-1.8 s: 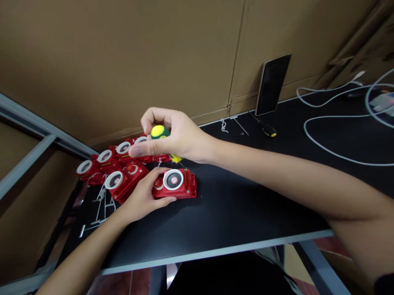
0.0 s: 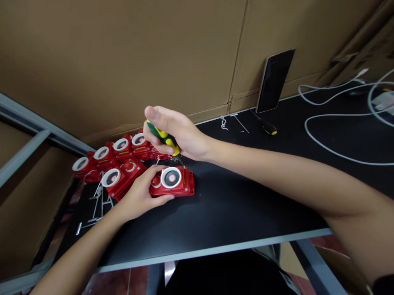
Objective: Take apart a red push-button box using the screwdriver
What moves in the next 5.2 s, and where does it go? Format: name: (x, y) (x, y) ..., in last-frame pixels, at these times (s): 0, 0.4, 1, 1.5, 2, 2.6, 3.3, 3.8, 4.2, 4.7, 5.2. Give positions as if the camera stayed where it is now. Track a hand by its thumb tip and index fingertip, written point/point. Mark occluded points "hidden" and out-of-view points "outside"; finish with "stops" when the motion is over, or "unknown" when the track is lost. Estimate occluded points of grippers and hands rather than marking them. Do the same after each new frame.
green and yellow screwdriver: (166, 140) (166, 139) (173, 135) (195, 65) (196, 165) (207, 183) (232, 142) (243, 125) (263, 106) (264, 109) (228, 151)
red push-button box: (174, 182) (174, 183) (173, 182) (173, 181) (173, 184) (180, 197) (179, 196) (178, 196) (178, 195) (178, 193) (179, 189)
long silver screw: (184, 167) (184, 168) (184, 167) (184, 166) (184, 169) hidden hidden hidden (244, 129) (244, 129) hidden
left hand: (174, 195)/(169, 170) (174, 195)/(168, 170) (174, 194)/(169, 170) (174, 194)/(169, 170) (175, 197)/(171, 173) (180, 211)/(179, 183) (179, 211)/(177, 182) (177, 210)/(176, 180) (178, 210)/(177, 181) (173, 206)/(176, 176) (176, 202)/(174, 176)
right hand: (139, 84)/(150, 130) (141, 86)/(151, 129) (167, 76)/(157, 122) outside/(161, 63) (188, 176)/(187, 169) (198, 189)/(193, 185) unknown

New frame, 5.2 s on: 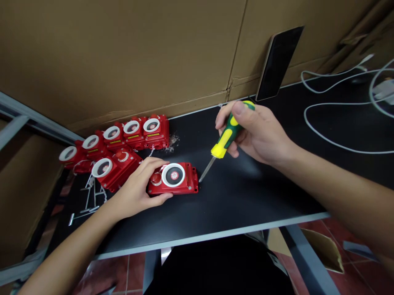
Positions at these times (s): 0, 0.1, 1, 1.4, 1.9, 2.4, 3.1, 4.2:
green and yellow screwdriver: (226, 138) (219, 144) (216, 152) (181, 145) (178, 141) (179, 147) (182, 154) (172, 138)
red push-button box: (174, 179) (174, 177) (174, 176) (173, 169) (169, 162) (171, 164) stops
long silver screw: (190, 188) (190, 188) (190, 188) (185, 174) (181, 165) (184, 166) stops
left hand: (171, 192)/(169, 166) (171, 191)/(168, 166) (174, 189)/(166, 171) (173, 180)/(163, 159) (165, 173)/(158, 153) (168, 180)/(160, 151) stops
right hand: (227, 104)/(219, 129) (221, 118)/(215, 135) (206, 150)/(211, 150) (165, 163)/(164, 149) (147, 128)/(178, 121) (153, 132)/(165, 133) (149, 125)/(171, 133) (133, 65)/(162, 128)

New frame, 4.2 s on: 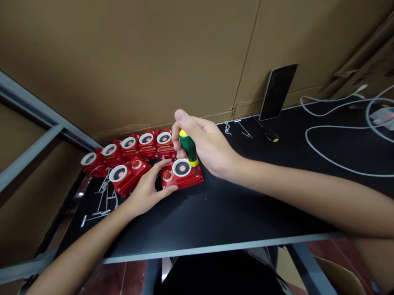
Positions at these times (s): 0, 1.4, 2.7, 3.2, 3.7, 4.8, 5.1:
green and yellow screwdriver: (190, 151) (198, 152) (192, 151) (187, 155) (191, 155) (190, 152) (190, 149)
right hand: (172, 102)/(180, 142) (177, 96)/(193, 145) (164, 147)/(203, 145) (172, 159)/(188, 155) (187, 154)/(179, 153) (177, 156)/(174, 149) (179, 150)/(173, 151)

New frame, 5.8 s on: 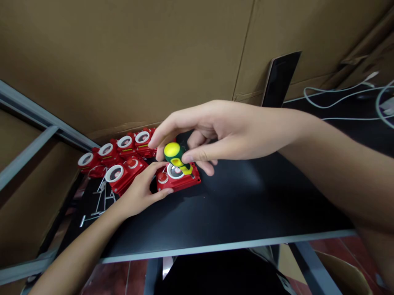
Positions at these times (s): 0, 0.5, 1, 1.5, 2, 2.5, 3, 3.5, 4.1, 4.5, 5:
green and yellow screwdriver: (179, 160) (183, 154) (182, 154) (184, 153) (183, 154) (184, 154) (182, 154) (183, 152) (181, 153) (178, 157) (180, 153)
right hand: (186, 161)/(155, 156) (169, 163)/(166, 154) (184, 155)/(161, 143) (168, 165)/(168, 151) (179, 152)/(164, 145) (174, 163)/(168, 150) (185, 158)/(167, 151) (167, 158)/(164, 149) (176, 146)/(160, 152) (172, 160)/(165, 144) (169, 161)/(161, 143)

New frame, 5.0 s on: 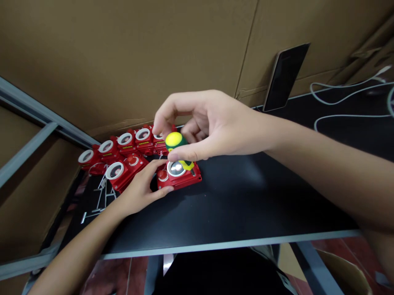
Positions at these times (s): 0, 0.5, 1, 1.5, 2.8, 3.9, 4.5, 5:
green and yellow screwdriver: (180, 151) (181, 151) (177, 152) (175, 148) (241, 120) (235, 194) (254, 148) (288, 108)
long silver screw: (194, 174) (194, 174) hidden hidden hidden (192, 193) (225, 147) (247, 132)
left hand: (173, 186)/(170, 162) (173, 185)/(171, 163) (171, 185)/(171, 161) (172, 185)/(177, 168) (168, 178)/(167, 156) (188, 189)/(189, 194) (175, 178)/(178, 169) (176, 171)/(166, 150)
right hand: (168, 159)/(160, 140) (168, 163)/(162, 150) (166, 165)/(159, 152) (172, 158)/(160, 153) (247, 103)/(247, 89) (197, 196)/(202, 185) (220, 152)/(231, 149) (265, 109)/(266, 105)

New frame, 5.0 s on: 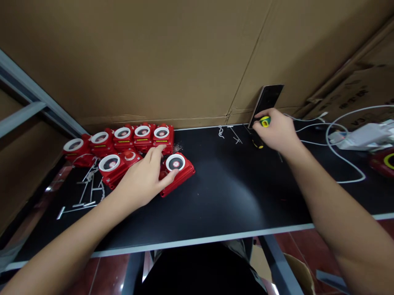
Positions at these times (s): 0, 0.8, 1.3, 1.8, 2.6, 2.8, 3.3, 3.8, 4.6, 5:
green and yellow screwdriver: (268, 128) (220, 183) (242, 148) (242, 147) (235, 150) (221, 150) (201, 136) (201, 135) (199, 133) (197, 135)
red push-button box: (174, 173) (187, 185) (194, 187) (195, 187) (193, 186) (192, 184) (185, 172) (183, 174) stops
left hand: (174, 168)/(165, 148) (177, 194)/(187, 167) (192, 205)/(186, 174) (190, 202)/(183, 178) (192, 198)/(185, 175) (189, 195)/(184, 171) (183, 182)/(173, 165) (182, 185)/(173, 166) stops
right hand: (252, 126)/(253, 123) (215, 185)/(194, 171) (226, 151)/(229, 137) (244, 136)/(247, 133) (234, 150)/(239, 142) (211, 154)/(214, 143) (192, 145)/(193, 139) (188, 139)/(194, 132) (192, 124)/(189, 123) (199, 111)/(195, 120)

